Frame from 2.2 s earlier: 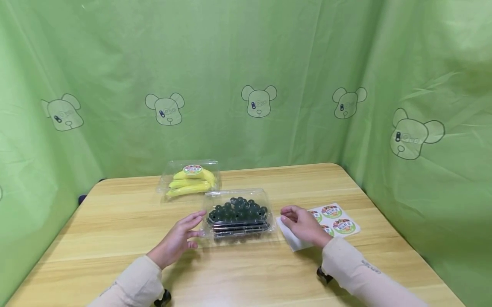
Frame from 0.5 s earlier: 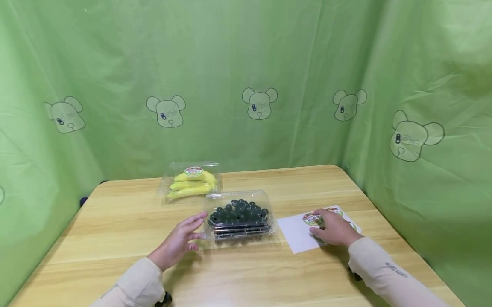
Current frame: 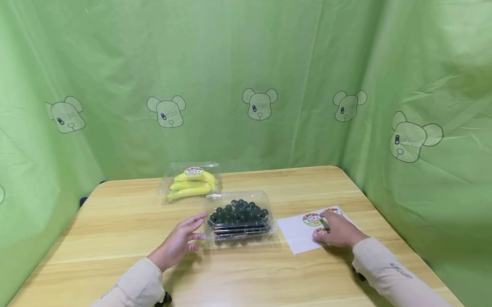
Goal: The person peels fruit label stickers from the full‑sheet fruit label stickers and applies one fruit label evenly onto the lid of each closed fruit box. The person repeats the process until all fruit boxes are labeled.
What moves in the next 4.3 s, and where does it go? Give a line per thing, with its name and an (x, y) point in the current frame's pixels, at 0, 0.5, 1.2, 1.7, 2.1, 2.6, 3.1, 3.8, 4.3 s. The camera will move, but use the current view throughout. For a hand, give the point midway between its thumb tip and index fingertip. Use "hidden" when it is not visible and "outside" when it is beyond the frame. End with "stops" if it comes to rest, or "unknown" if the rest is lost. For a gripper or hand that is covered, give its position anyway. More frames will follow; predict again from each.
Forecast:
left hand: (218, 215) (218, 215) (219, 216) (221, 217) (225, 218) (226, 218) (227, 216) (236, 209) (253, 211)

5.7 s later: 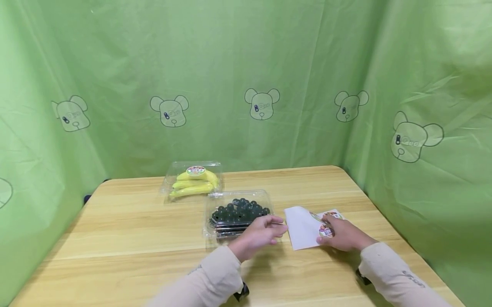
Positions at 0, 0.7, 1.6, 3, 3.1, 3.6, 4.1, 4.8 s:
left hand: (298, 224) (314, 224) (309, 215) (322, 225) (322, 225) (322, 224) (320, 223) (317, 221)

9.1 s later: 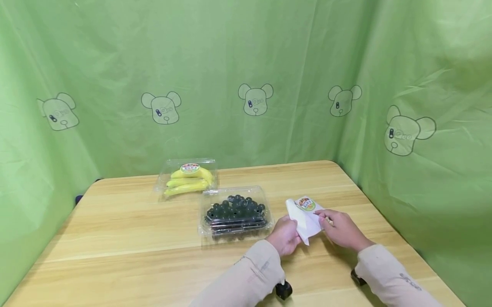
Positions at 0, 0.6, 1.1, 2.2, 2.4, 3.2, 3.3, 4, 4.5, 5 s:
round colorful fruit label: (327, 219) (330, 215) (333, 213) (329, 210) (330, 209) (332, 207) (333, 207) (333, 205) (332, 206) (330, 204)
right hand: (329, 219) (333, 214) (339, 211) (347, 204) (349, 203) (354, 202) (354, 202) (356, 200) (354, 201) (351, 202)

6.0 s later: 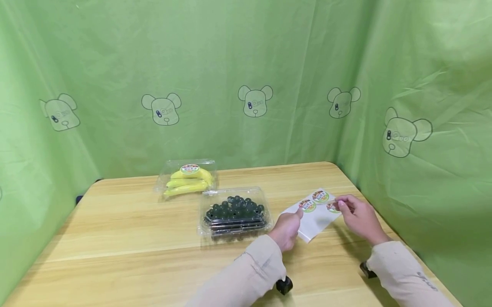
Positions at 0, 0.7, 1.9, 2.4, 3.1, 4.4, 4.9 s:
round colorful fruit label: (327, 203) (327, 203) (323, 214) (319, 204) (317, 202) (308, 200) (303, 200)
left hand: (315, 212) (317, 203) (326, 206) (321, 200) (319, 200) (312, 193) (306, 193)
right hand: (348, 200) (347, 199) (335, 199) (335, 195) (335, 199) (331, 195) (324, 197)

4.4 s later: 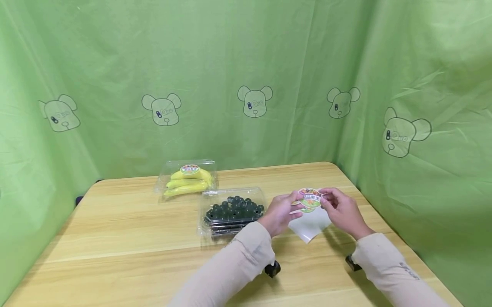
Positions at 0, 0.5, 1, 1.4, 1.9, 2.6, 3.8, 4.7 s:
round colorful fruit label: (308, 200) (303, 200) (296, 200) (288, 200) (279, 199) (266, 198) (249, 200) (240, 202)
left hand: (312, 194) (306, 193) (299, 198) (292, 198) (282, 197) (270, 196) (253, 199) (243, 201)
right hand: (331, 195) (323, 197) (316, 197) (308, 197) (298, 197) (286, 196) (269, 198) (260, 199)

